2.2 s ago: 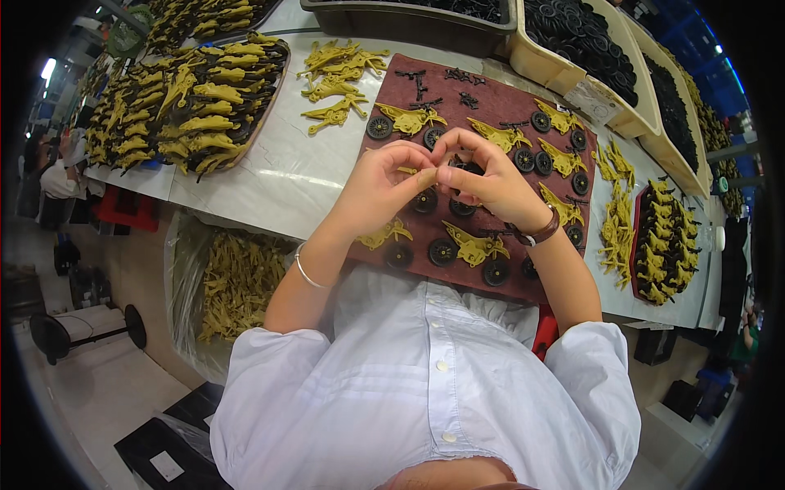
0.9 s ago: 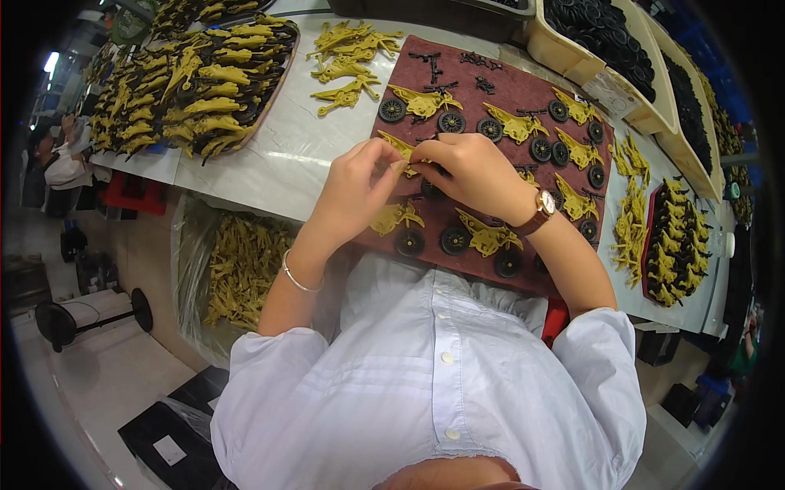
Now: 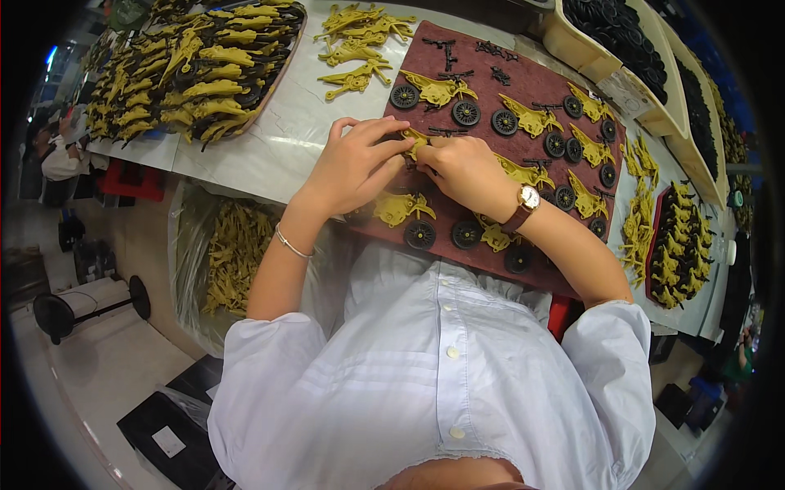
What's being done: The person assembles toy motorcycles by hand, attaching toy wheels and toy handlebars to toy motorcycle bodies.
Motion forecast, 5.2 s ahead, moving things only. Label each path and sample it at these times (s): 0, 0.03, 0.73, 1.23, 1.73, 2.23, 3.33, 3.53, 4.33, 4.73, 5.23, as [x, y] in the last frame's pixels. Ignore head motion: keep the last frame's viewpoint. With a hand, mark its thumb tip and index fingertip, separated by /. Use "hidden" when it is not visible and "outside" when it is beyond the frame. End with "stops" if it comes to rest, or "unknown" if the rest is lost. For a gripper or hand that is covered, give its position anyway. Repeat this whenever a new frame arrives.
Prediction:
handful of small black plastic parts: hidden hidden hidden hidden [469, 156] hidden [498, 243] [511, 253] [542, 261] [548, 256] [556, 250]
left hand: [394, 162]/[407, 146] [394, 162]/[407, 146] [399, 157]/[412, 141] [453, 152]/[462, 151] [390, 178]/[390, 167] [375, 219]/[381, 203] [467, 247]/[486, 236] [492, 259]/[507, 247] [481, 257]/[485, 251] [474, 255]/[485, 241] [471, 263]/[488, 240]
right hand: [427, 172]/[426, 166] [427, 173]/[426, 167] [434, 166]/[433, 156] [450, 188]/[446, 178] [434, 157]/[429, 172] [401, 227]/[398, 218] [473, 257]/[469, 217] [482, 264]/[488, 231] [517, 254]/[516, 242] [497, 257]/[498, 249] [498, 256]/[501, 256]

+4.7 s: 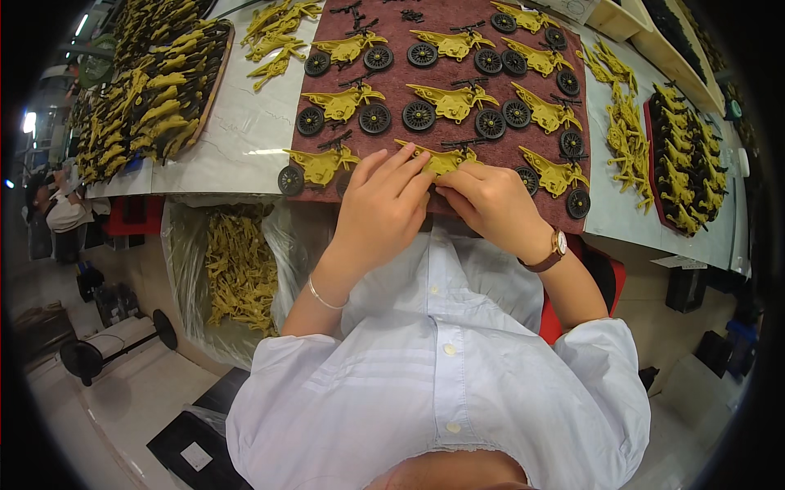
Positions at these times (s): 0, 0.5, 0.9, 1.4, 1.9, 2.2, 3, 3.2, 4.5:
handful of small black plastic parts: [502, 175] [508, 165] [513, 155] [512, 131] [509, 129] [510, 129] [525, 114] [503, 114] [482, 111]
left hand: [419, 198]/[425, 178] [419, 207]/[429, 177] [470, 171]/[477, 148] [505, 155]/[508, 136] [501, 150]/[496, 140] [508, 148]/[500, 138] [451, 111]/[445, 102] [449, 122]/[445, 114] [433, 126]/[443, 109]
right hand: [448, 195]/[445, 185] [453, 196]/[455, 194] [529, 100]/[467, 118] [526, 81]/[469, 101] [528, 80]/[477, 98] [535, 78]/[484, 93] [506, 93]/[498, 89] [473, 116]/[472, 102] [466, 118]/[462, 111]

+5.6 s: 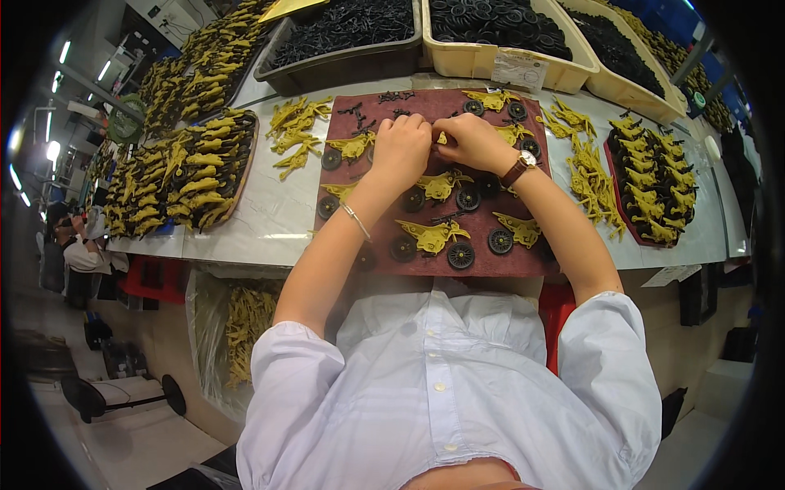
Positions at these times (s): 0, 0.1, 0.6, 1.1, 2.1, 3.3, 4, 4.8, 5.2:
handful of small black plastic parts: hidden hidden hidden [470, 133] [520, 136] hidden hidden hidden hidden
left hand: [422, 144]/[423, 136] [425, 147]/[426, 138] [421, 164]/[431, 146] [432, 147]/[435, 131] [488, 130]/[487, 117] [475, 107]/[478, 104] [475, 107]/[477, 105] [475, 110]/[478, 107] [500, 108]/[502, 103]
right hand: [442, 146]/[440, 138] [445, 147]/[441, 140] [445, 149]/[443, 143] [460, 112]/[447, 115] [496, 131]/[493, 128] [502, 115]/[502, 113] [502, 113]/[502, 112] [502, 112]/[503, 109] [506, 111]/[509, 109]

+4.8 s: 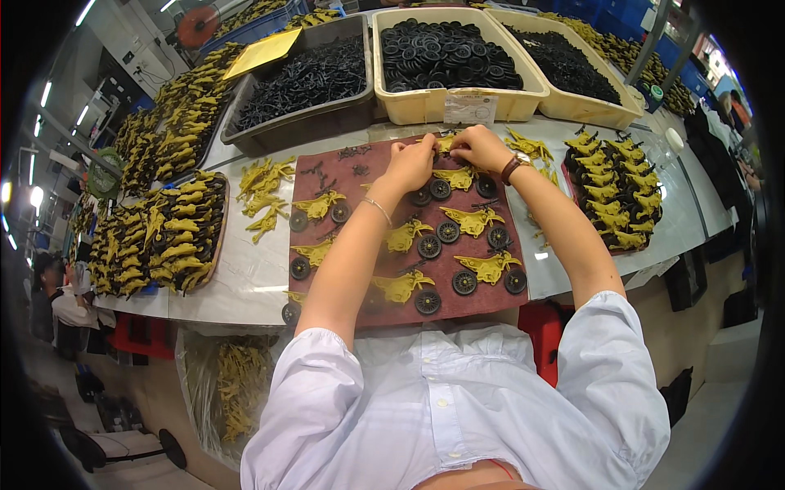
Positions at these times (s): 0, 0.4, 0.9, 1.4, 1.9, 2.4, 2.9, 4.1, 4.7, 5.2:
handful of small black plastic parts: hidden hidden hidden hidden hidden [490, 190] [498, 219] [515, 212] [513, 218] [512, 224]
left hand: [430, 155]/[432, 152] [452, 151]/[454, 145] [452, 188]/[457, 182] [449, 195]/[454, 186] [455, 206]/[456, 186] [489, 202]/[490, 184] [489, 217]/[498, 202] [474, 202]/[484, 200] [455, 227]/[459, 220] [450, 235]/[463, 222]
right hand: [456, 152]/[457, 148] [459, 152]/[461, 150] [474, 187]/[471, 185] [472, 188]/[471, 183] [467, 191]/[465, 186] [488, 164]/[472, 156] [498, 175]/[470, 190] [492, 212]/[493, 203] [485, 239]/[486, 231] [483, 237]/[482, 233]

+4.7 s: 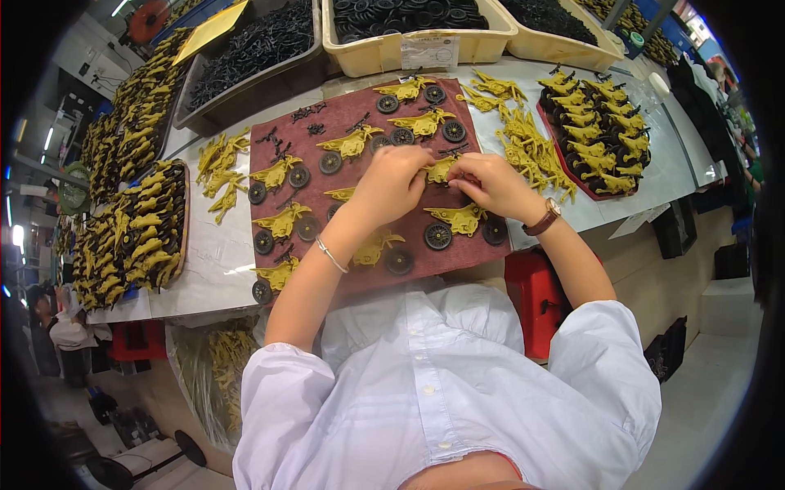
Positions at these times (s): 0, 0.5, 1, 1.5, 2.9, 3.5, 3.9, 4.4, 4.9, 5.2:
yellow toy motorcycle with black wheels: [461, 219] [461, 219] [461, 219] [461, 219] [461, 219] [461, 219] [461, 219] [479, 218] [464, 207] [453, 222]
yellow motorcycle body half: hidden hidden hidden hidden hidden hidden hidden [521, 135] [511, 139] [458, 201]
handful of small black plastic parts: [485, 160] [485, 167] [485, 173] [488, 198] hidden [310, 110] stops
left hand: [422, 176]/[427, 167] [419, 185]/[431, 170] [431, 180]/[439, 171] [467, 198]/[471, 185] [448, 246]/[457, 225] [447, 246]/[457, 227] [439, 222]/[436, 206] [450, 214]/[441, 208] [438, 188]/[450, 188] [405, 195]/[437, 195]
right hand: [457, 186]/[457, 177] [455, 184]/[453, 179] [474, 147]/[453, 148] [493, 147]/[453, 158] [486, 242]/[481, 235] [300, 85]/[303, 92] [455, 118]/[461, 101] [517, 140]/[524, 130] [521, 158]/[526, 140] [487, 225]/[486, 203]

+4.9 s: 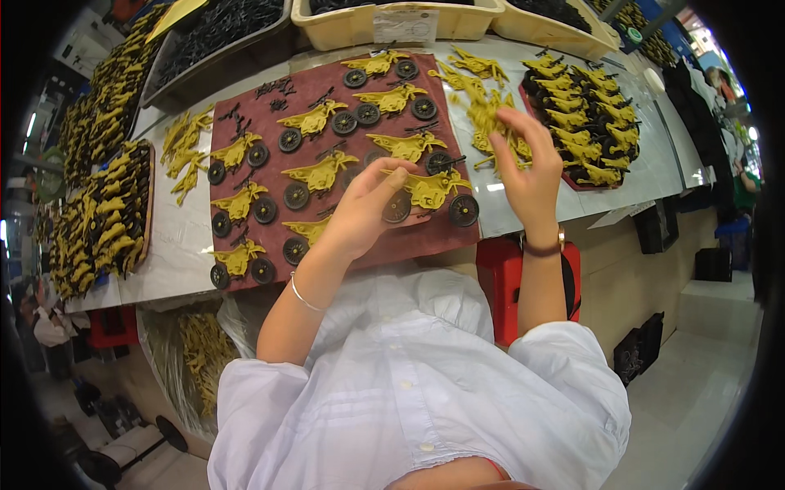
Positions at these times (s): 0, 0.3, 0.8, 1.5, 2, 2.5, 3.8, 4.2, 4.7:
yellow toy motorcycle with black wheels: [429, 191] [413, 208] [407, 218] [412, 214] [403, 200] [405, 168] [406, 190] [393, 204] [394, 218]
yellow motorcycle body half: [487, 119] [422, 185] [413, 199] [416, 203] [409, 190] [417, 154] [421, 180] [407, 192] [401, 211]
left hand: [402, 170]/[416, 169] [364, 176]/[400, 177] [367, 183]/[402, 187] [401, 209]/[406, 194] [391, 194]/[400, 183] [397, 202]/[405, 184] [397, 211]/[397, 204] [384, 200]/[384, 181] [382, 220]/[381, 188]
right hand: [497, 140]/[504, 122] [455, 213]/[453, 189] [446, 222]/[441, 204] [448, 207]/[450, 178] [441, 201]/[442, 176] [430, 184]/[432, 164] [414, 208]/[436, 196] [413, 219]/[423, 194] [413, 236]/[418, 203]

